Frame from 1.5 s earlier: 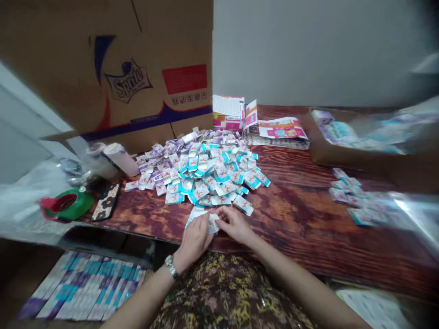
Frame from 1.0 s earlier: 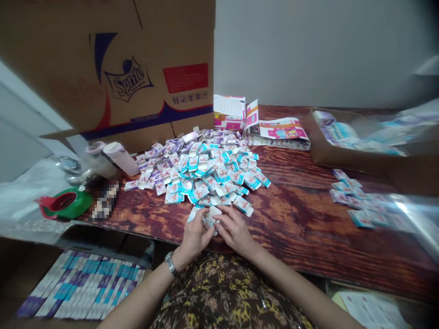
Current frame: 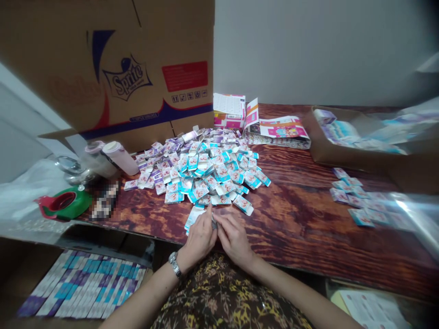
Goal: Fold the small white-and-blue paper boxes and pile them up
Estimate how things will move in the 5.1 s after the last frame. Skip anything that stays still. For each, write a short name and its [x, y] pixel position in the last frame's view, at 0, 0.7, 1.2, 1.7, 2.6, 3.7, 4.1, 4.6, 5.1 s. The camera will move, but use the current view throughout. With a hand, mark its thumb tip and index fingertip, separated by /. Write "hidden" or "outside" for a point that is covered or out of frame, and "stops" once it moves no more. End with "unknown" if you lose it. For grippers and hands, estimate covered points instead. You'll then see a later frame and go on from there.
small white-and-blue paper box: hidden hidden hidden [213, 225] [213, 216] hidden hidden hidden hidden
small white-and-blue paper box: hidden hidden hidden hidden hidden [203, 223] [206, 220] [212, 222] [212, 220]
left hand: [212, 227]/[212, 204] [214, 225]/[212, 203] [214, 223]/[214, 201] [220, 176]/[210, 149] [212, 222]/[210, 207] [212, 175]/[195, 155] [213, 214]/[210, 195] [209, 231]/[211, 216] [213, 227]/[214, 215]
right hand: [220, 225]/[210, 216] [221, 223]/[211, 213] [220, 221]/[212, 211] [213, 231]/[213, 218] [222, 223]/[217, 217] [212, 220]/[209, 211] [210, 222]/[208, 212] [217, 217]/[212, 214] [218, 223]/[212, 220]

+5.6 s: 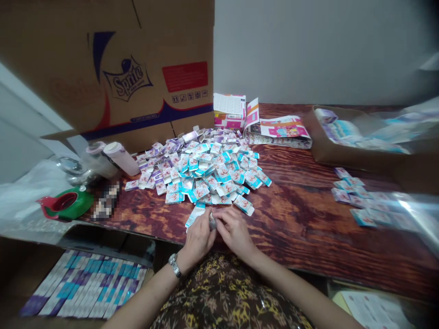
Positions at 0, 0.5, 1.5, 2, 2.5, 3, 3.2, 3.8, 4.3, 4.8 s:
small white-and-blue paper box: hidden [206, 222] [215, 221] [220, 221] [214, 213] [218, 212] [217, 211] [220, 214] [220, 211] [217, 216]
left hand: [212, 228]/[211, 208] [216, 166]/[200, 139] [235, 235]/[236, 214] [217, 230]/[219, 211] [214, 222]/[212, 205] [215, 220]/[216, 205] [216, 219]/[215, 202] [215, 220]/[219, 206] [218, 222]/[219, 207] [220, 224]/[220, 214]
right hand: [218, 220]/[211, 217] [207, 229]/[206, 213] [224, 216]/[222, 211] [223, 218]/[219, 212] [222, 222]/[217, 212] [219, 216]/[219, 218] [221, 217]/[219, 212] [218, 217]/[216, 224] [224, 221]/[220, 219] [225, 219]/[219, 215]

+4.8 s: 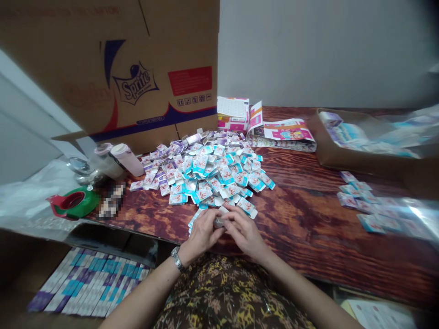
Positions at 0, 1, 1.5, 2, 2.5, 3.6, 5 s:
small white-and-blue paper box: [220, 218] [219, 217] [220, 218] [219, 218] [216, 205] hidden hidden
left hand: [223, 226]/[223, 216] [218, 221]/[215, 199] [221, 223]/[216, 202] [220, 223]/[214, 200] [217, 206]/[211, 184] [212, 233]/[209, 213] [212, 225]/[211, 204]
right hand: [228, 220]/[222, 217] [225, 220]/[219, 208] [226, 217]/[220, 214] [227, 222]/[219, 214] [222, 219]/[217, 205] [215, 222]/[210, 213] [220, 222]/[211, 214]

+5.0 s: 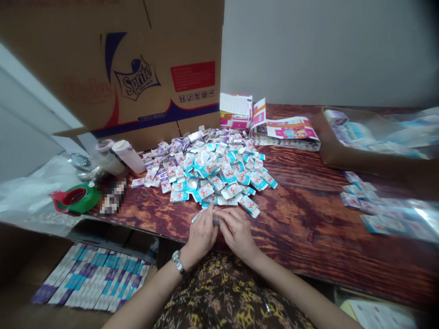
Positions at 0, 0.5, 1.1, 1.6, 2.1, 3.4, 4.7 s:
small white-and-blue paper box: hidden hidden [208, 224] [208, 220] [211, 216] [212, 215] hidden
left hand: [213, 223]/[213, 202] [214, 218]/[210, 196] [219, 196]/[216, 177] [208, 232]/[205, 218] [210, 227]/[208, 213] [213, 225]/[209, 205] [210, 231]/[210, 222]
right hand: [221, 220]/[212, 213] [221, 220]/[218, 202] [208, 228]/[208, 214] [209, 228]/[213, 218] [213, 221]/[213, 222] [220, 225]/[210, 216] [217, 219]/[216, 214]

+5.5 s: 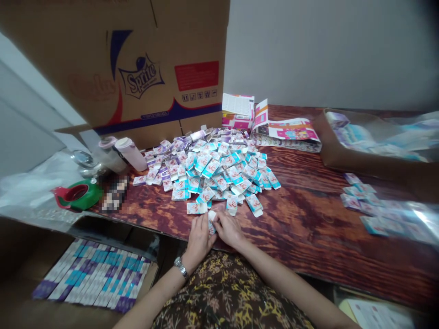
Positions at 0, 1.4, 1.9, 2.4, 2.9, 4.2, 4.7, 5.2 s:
small white-and-blue paper box: [212, 220] [219, 218] [215, 207] hidden hidden hidden hidden hidden
small white-and-blue paper box: hidden hidden [209, 236] [216, 230] [221, 228] [225, 219] [224, 220] [221, 169]
left hand: [214, 231]/[210, 212] [220, 226]/[217, 205] [217, 210]/[208, 188] [224, 180]/[214, 157] [219, 237]/[215, 227] [222, 227]/[222, 208] [220, 224]/[218, 201] [222, 201]/[212, 180]
right hand: [216, 222]/[216, 222] [224, 213]/[221, 211] [228, 214]/[224, 200] [217, 230]/[216, 215] [223, 227]/[227, 221] [230, 211]/[225, 209] [228, 221]/[219, 210] [221, 175]/[219, 162]

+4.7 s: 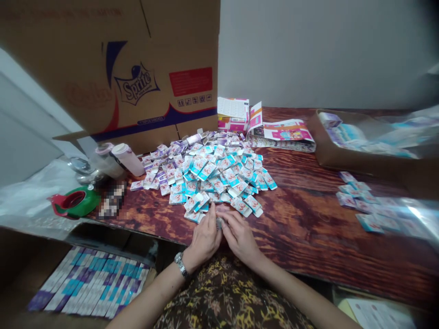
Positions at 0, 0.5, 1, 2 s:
small white-and-blue paper box: [219, 222] [215, 172] hidden hidden
small white-and-blue paper box: [254, 206] [254, 205] [254, 205] [224, 201]
left hand: [217, 227]/[214, 203] [218, 203]/[207, 182] [248, 228]/[257, 215] [218, 210]/[228, 204]
right hand: [224, 223]/[214, 212] [216, 177]/[214, 164] [263, 175]/[268, 165] [236, 178]/[243, 173]

